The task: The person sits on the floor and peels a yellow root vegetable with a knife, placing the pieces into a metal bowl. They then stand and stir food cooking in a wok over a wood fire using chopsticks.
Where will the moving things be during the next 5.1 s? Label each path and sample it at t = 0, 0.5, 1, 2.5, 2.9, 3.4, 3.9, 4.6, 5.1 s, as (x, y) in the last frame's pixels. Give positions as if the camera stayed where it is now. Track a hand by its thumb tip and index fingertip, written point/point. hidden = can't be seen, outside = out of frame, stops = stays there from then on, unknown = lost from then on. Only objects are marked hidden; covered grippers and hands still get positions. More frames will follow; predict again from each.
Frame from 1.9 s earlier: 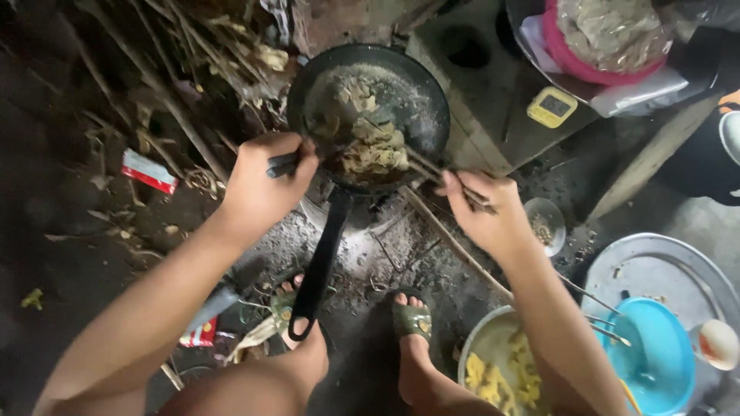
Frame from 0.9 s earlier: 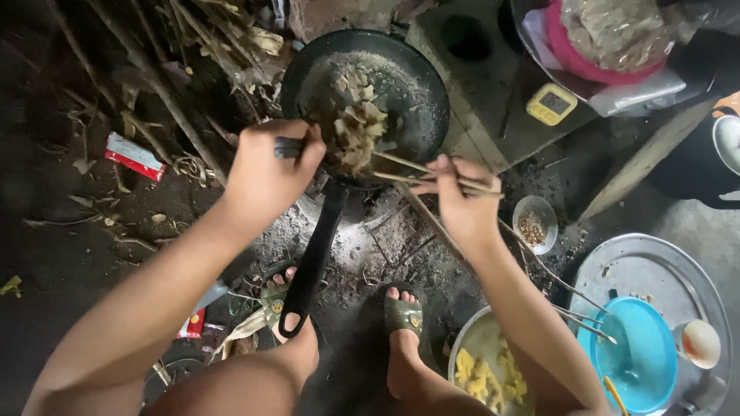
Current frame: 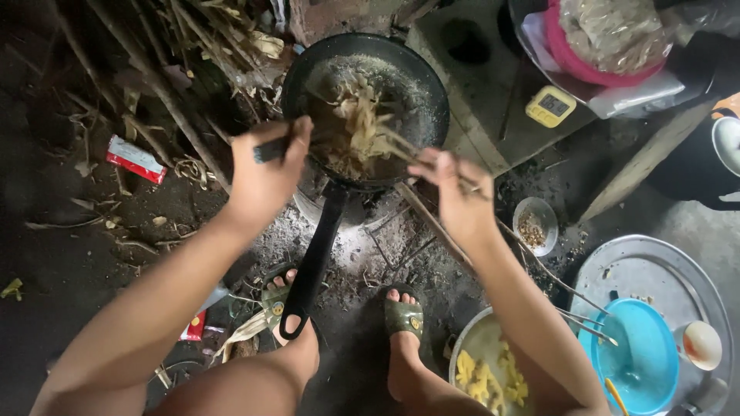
pair of black chopsticks: (291, 143) (294, 152) (289, 137) (289, 112) (292, 118) (293, 156) (307, 176) (306, 159) (298, 151)
pair of wooden chopsticks: (428, 162) (438, 181) (457, 132) (439, 124) (421, 119) (414, 185) (430, 189) (419, 169) (417, 165)
left hand: (313, 123)/(314, 159) (307, 141)/(304, 158) (305, 118)/(300, 146) (309, 106)/(311, 109) (311, 114)/(315, 125) (306, 145)/(306, 163) (312, 165)/(307, 180) (322, 152)/(322, 151) (314, 138)/(320, 150)
right hand: (442, 157)/(423, 148) (420, 176)/(421, 177) (475, 133)/(455, 132) (427, 130)/(426, 122) (419, 121)/(414, 124) (417, 180)/(405, 176) (430, 185)/(421, 200) (411, 170)/(409, 173) (434, 152)/(422, 151)

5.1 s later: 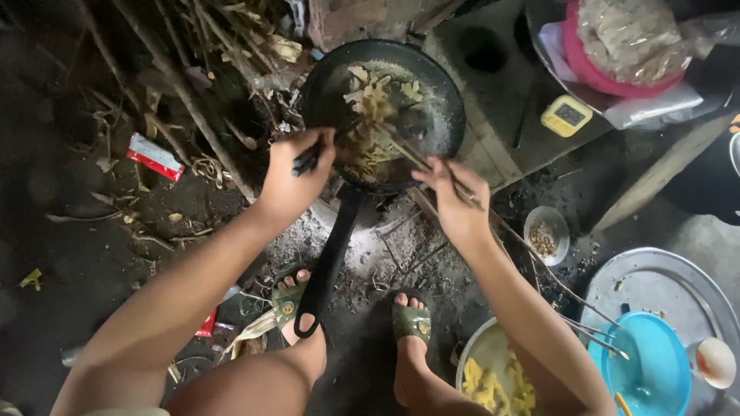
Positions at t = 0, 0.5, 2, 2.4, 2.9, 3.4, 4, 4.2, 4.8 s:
pair of black chopsticks: (317, 151) (328, 156) (303, 128) (290, 142) (319, 162) (309, 121) (286, 130) (288, 131) (321, 141)
pair of wooden chopsticks: (432, 169) (441, 188) (456, 150) (472, 148) (449, 171) (486, 148) (463, 139) (463, 148) (450, 166)
left hand: (333, 139)/(338, 151) (337, 146)/(338, 149) (318, 113)/(329, 137) (302, 146)/(302, 141) (338, 147)/(343, 162) (310, 112)/(320, 115) (303, 114)/(307, 134) (301, 116)/(306, 137) (320, 129)/(336, 135)
right hand: (450, 156)/(438, 155) (434, 187)/(430, 180) (461, 154)/(449, 147) (474, 147)/(474, 148) (459, 164)/(443, 164) (511, 146)/(491, 146) (468, 160)/(470, 149) (460, 159)/(460, 154) (460, 157)/(444, 155)

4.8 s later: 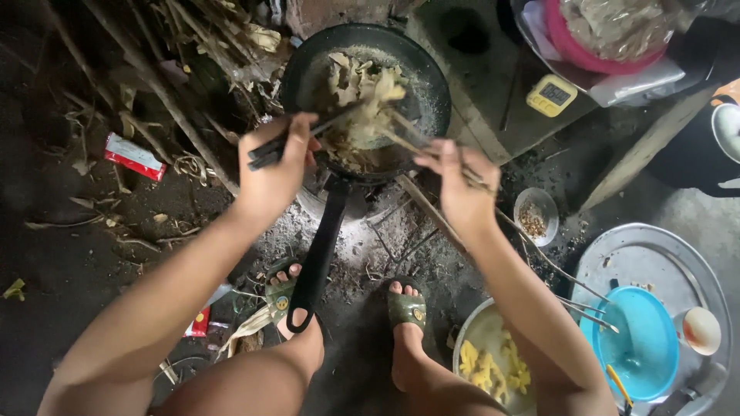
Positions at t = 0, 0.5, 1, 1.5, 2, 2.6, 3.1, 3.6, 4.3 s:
pair of black chopsticks: (305, 132) (294, 123) (295, 114) (284, 154) (295, 140) (300, 145) (308, 169) (294, 139) (309, 159)
pair of wooden chopsticks: (437, 151) (435, 117) (449, 123) (436, 166) (458, 153) (430, 152) (446, 170) (447, 155) (438, 163)
left hand: (303, 119)/(320, 125) (309, 119)/(311, 115) (297, 107)/(311, 104) (302, 136)/(309, 151) (302, 120)/(318, 127) (324, 130)/(328, 162) (317, 163)/(308, 179) (308, 127)/(323, 139) (328, 147)/(333, 162)
right hand: (447, 142)/(431, 140) (425, 124)/(424, 123) (467, 115)/(442, 114) (442, 156)/(428, 158) (481, 148)/(461, 147) (445, 147)/(428, 143) (449, 161)/(436, 164) (464, 142)/(440, 147) (449, 147)/(430, 155)

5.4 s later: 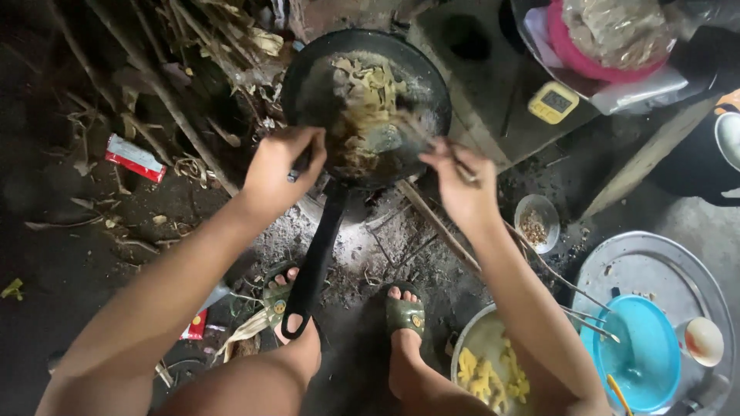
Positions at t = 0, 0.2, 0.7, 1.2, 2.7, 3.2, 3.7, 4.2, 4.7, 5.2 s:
pair of black chopsticks: (304, 156) (305, 150) (311, 169) (307, 160) (289, 137) (282, 151) (290, 141) (301, 159) (308, 163) (309, 178)
pair of wooden chopsticks: (442, 150) (430, 138) (417, 161) (414, 158) (438, 137) (456, 159) (457, 149) (435, 161) (417, 179) (418, 188)
stir-fried meat and yellow vegetable slices: (365, 111) (364, 103) (355, 107) (360, 111) (348, 117) (349, 113) (357, 112) (354, 116) (349, 105) (354, 115)
left hand: (323, 148)/(325, 140) (327, 141)/(331, 140) (327, 159)/(331, 152) (326, 150)/(328, 147) (308, 123)/(304, 151) (306, 140)/(294, 172) (309, 129)/(318, 153) (323, 137)/(324, 167) (322, 150)/(335, 167) (325, 163)/(325, 181)
right hand: (444, 147)/(437, 147) (440, 144)/(433, 138) (411, 157)/(410, 160) (416, 157)/(410, 164) (442, 141)/(430, 140) (467, 140)/(453, 156) (457, 148)/(442, 154) (408, 177)/(398, 178) (429, 164)/(412, 168) (408, 182)/(416, 206)

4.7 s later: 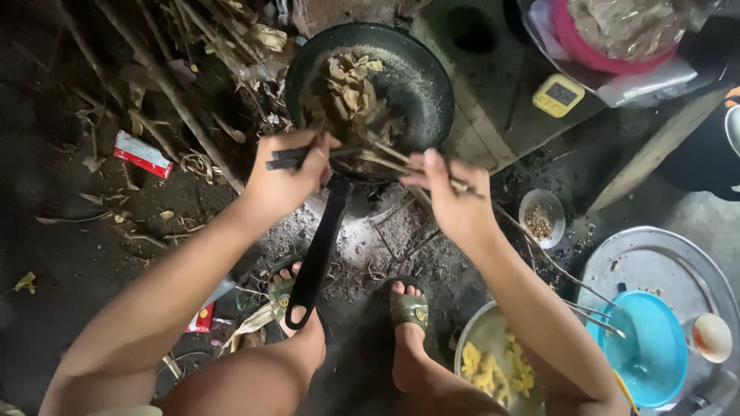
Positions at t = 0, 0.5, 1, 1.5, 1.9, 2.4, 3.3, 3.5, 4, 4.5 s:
pair of black chopsticks: (312, 156) (313, 171) (285, 135) (283, 139) (290, 155) (293, 155) (289, 152) stops
pair of wooden chopsticks: (421, 171) (422, 180) (435, 167) (441, 140) (452, 158) (448, 162) (445, 160) (444, 161) (446, 157) (439, 158)
left hand: (326, 142)/(339, 160) (329, 156)/(329, 173) (305, 122)/(308, 132) (304, 125)/(311, 129) (306, 140)/(317, 139) (308, 140)/(317, 140) (306, 135)/(315, 135) stops
right hand: (432, 156)/(416, 160) (412, 174)/(420, 198) (422, 158)/(423, 160) (444, 137)/(435, 139) (455, 146)/(455, 161) (451, 147)/(449, 171) (444, 147)/(447, 171) (439, 147)/(445, 171) (452, 138)/(447, 165) (441, 142)/(438, 170)

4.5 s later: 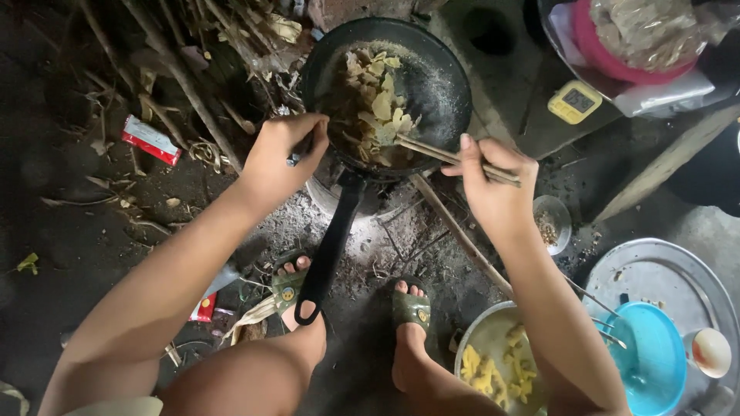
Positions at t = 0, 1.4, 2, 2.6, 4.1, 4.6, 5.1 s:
pair of black chopsticks: (305, 144) (303, 152) (315, 146) (298, 149) (284, 133) (306, 137) (318, 105)
pair of wooden chopsticks: (458, 159) (478, 168) (485, 142) (471, 133) (437, 156) (430, 147) (428, 97)
left hand: (326, 127)/(336, 128) (316, 149)/(325, 152) (335, 129)/(340, 130) (321, 123)/(337, 122) (310, 112)/(311, 143) (331, 115)/(334, 145) (330, 90)/(330, 113)
right hand: (462, 144)/(456, 172) (489, 153)/(481, 169) (481, 137)/(483, 146) (477, 140)/(466, 134) (453, 146)/(435, 145) (434, 147)/(423, 150) (415, 109)/(412, 112)

